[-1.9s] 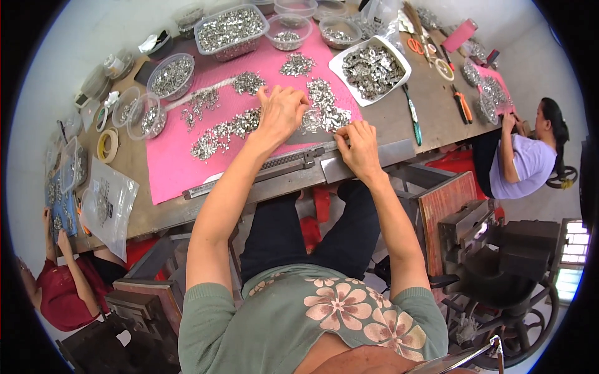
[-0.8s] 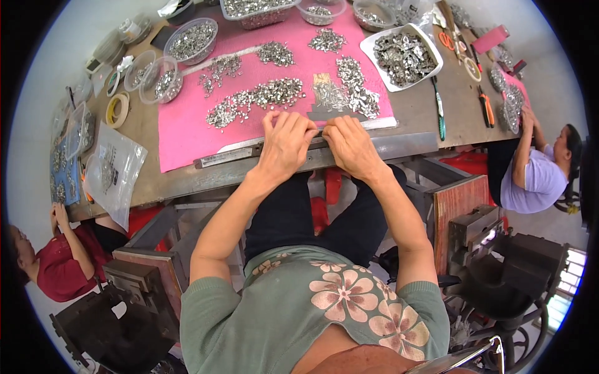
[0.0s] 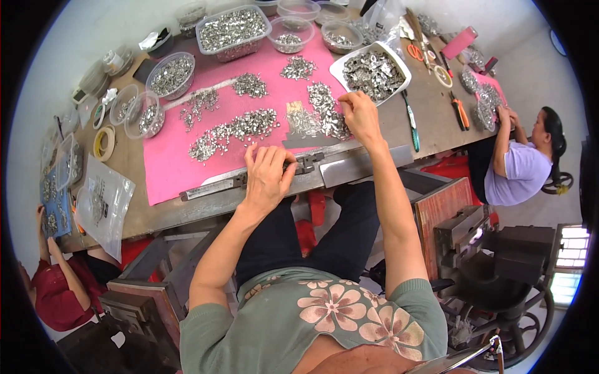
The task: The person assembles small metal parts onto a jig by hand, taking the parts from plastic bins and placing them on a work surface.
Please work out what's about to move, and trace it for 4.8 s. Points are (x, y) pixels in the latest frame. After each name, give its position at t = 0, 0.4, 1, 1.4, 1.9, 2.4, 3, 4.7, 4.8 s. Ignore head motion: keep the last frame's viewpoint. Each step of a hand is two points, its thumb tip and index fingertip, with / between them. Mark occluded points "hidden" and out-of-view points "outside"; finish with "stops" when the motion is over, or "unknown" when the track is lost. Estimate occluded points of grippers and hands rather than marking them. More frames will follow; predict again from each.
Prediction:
slotted metal jig: (301, 163) (301, 163) (301, 163) (301, 163) (301, 163) (301, 163) (265, 176) (240, 185) (240, 185)
long flat metal strip: (213, 188) (213, 188) (213, 188) (213, 188) (213, 188) (213, 188) (180, 205) stops
left hand: (293, 165)/(290, 160) (299, 113)/(299, 109) (305, 102)/(303, 100) (304, 101)/(302, 99) (279, 151)/(279, 148) (281, 166)/(283, 161) (263, 170)/(239, 145) (257, 173)/(253, 169) (260, 173)/(257, 170)
right hand: (342, 102)/(341, 100) (338, 105)/(337, 102) (341, 106)/(340, 103) (339, 105)/(337, 101) (324, 130)/(325, 128) (301, 163)/(300, 159) (299, 160)/(300, 155) (270, 163)/(270, 159) (271, 169)/(272, 164)

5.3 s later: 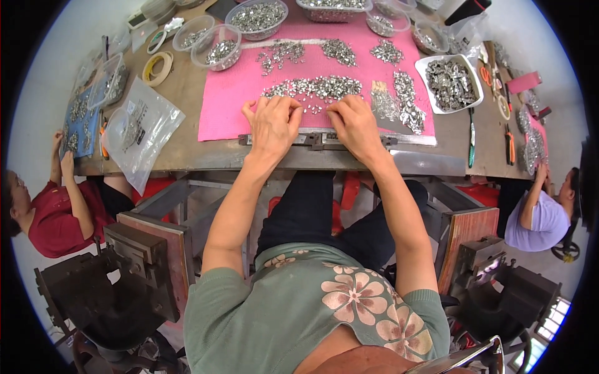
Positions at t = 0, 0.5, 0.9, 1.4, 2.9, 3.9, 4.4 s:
left hand: (300, 111)/(296, 108) (312, 121)/(310, 117) (334, 140)/(333, 136) (304, 107)/(302, 104) (308, 113)/(308, 109) stops
right hand: (330, 115)/(331, 112) (335, 118)/(336, 114) (348, 140)/(349, 135) (318, 105)/(316, 102) (339, 122)/(338, 118) (321, 113)/(325, 112) (359, 140)/(361, 135)

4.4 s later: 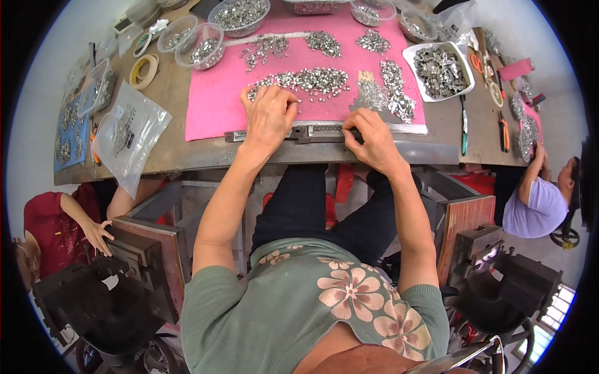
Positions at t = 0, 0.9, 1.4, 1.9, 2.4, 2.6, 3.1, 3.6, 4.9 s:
slotted metal jig: (323, 133) (323, 133) (323, 133) (337, 132) (335, 140) (334, 139) (327, 133) stops
left hand: (292, 105)/(291, 102) (292, 104)/(290, 101) (337, 132)/(337, 127) (303, 137)/(298, 125) (301, 151)/(293, 141) (301, 146)/(293, 137) (317, 113)/(316, 88) (296, 119)/(297, 111) (324, 112)/(322, 108)
right hand: (347, 131)/(349, 126) (308, 101)/(310, 98) (353, 132)/(355, 126) (365, 141)/(369, 127) unknown

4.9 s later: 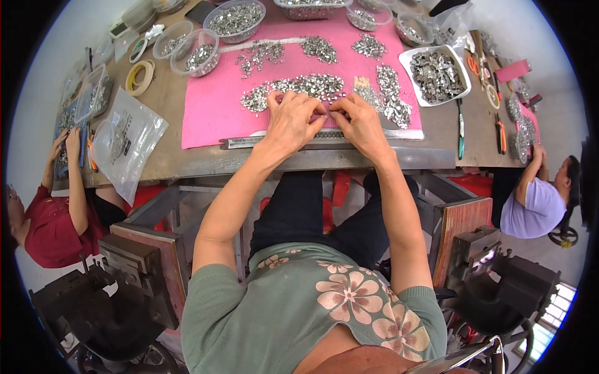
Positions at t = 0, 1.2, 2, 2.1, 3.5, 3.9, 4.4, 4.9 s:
left hand: (321, 118)/(319, 114) (312, 136)/(308, 128) (312, 134)/(310, 130) (312, 135)/(310, 130) (320, 119)/(318, 98) (301, 120)/(300, 113) (312, 115)/(306, 112) (312, 112)/(308, 107)
right hand: (335, 114)/(335, 109) (329, 121)/(329, 116) (328, 137)/(328, 131) (327, 136)/(328, 131) (333, 117)/(327, 102) (345, 116)/(340, 109) (328, 112)/(331, 110) (327, 111)/(329, 108)

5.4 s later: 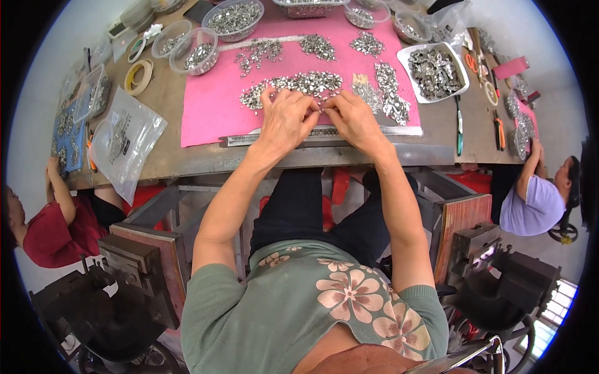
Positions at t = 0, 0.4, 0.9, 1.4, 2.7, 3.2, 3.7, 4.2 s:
left hand: (314, 114)/(311, 111) (325, 134)/(322, 130) (329, 131)/(327, 127) (330, 130)/(331, 122) (315, 114)/(318, 111) (315, 115)/(314, 111) (335, 126)/(334, 124) (337, 131)/(338, 126)
right hand: (328, 112)/(330, 107) (340, 132)/(341, 127) (346, 127)/(343, 123) (343, 130)/(341, 121) (342, 118)/(343, 114) (346, 122)/(346, 116) (341, 98)/(345, 97) (355, 126)/(358, 124)

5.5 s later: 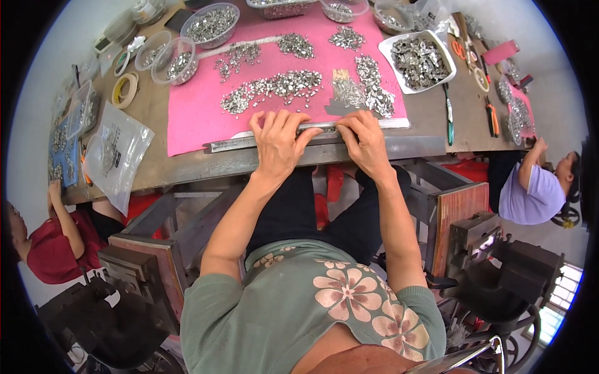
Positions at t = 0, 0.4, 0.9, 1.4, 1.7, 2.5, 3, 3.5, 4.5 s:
slotted metal jig: (323, 134) (311, 135) (327, 138) (344, 139) (338, 134) (315, 131) stops
long flat metal strip: (236, 144) (239, 142) (270, 155) hidden hidden hidden hidden hidden hidden
left hand: (315, 129)/(305, 119) (238, 145)/(227, 132) (280, 157)/(275, 136) (316, 141)/(319, 122) (316, 145)/(317, 131) (306, 48)/(305, 43) (315, 90)/(314, 86) (312, 120)/(313, 116) (324, 131)/(324, 128)
right hand: (341, 128)/(340, 124) (335, 128)/(339, 119) (360, 118)/(362, 111) (358, 137)/(355, 133) (361, 134)/(359, 133) (357, 48)/(360, 46) (360, 49)/(361, 46) (334, 107)/(331, 102) (329, 110)/(330, 105)

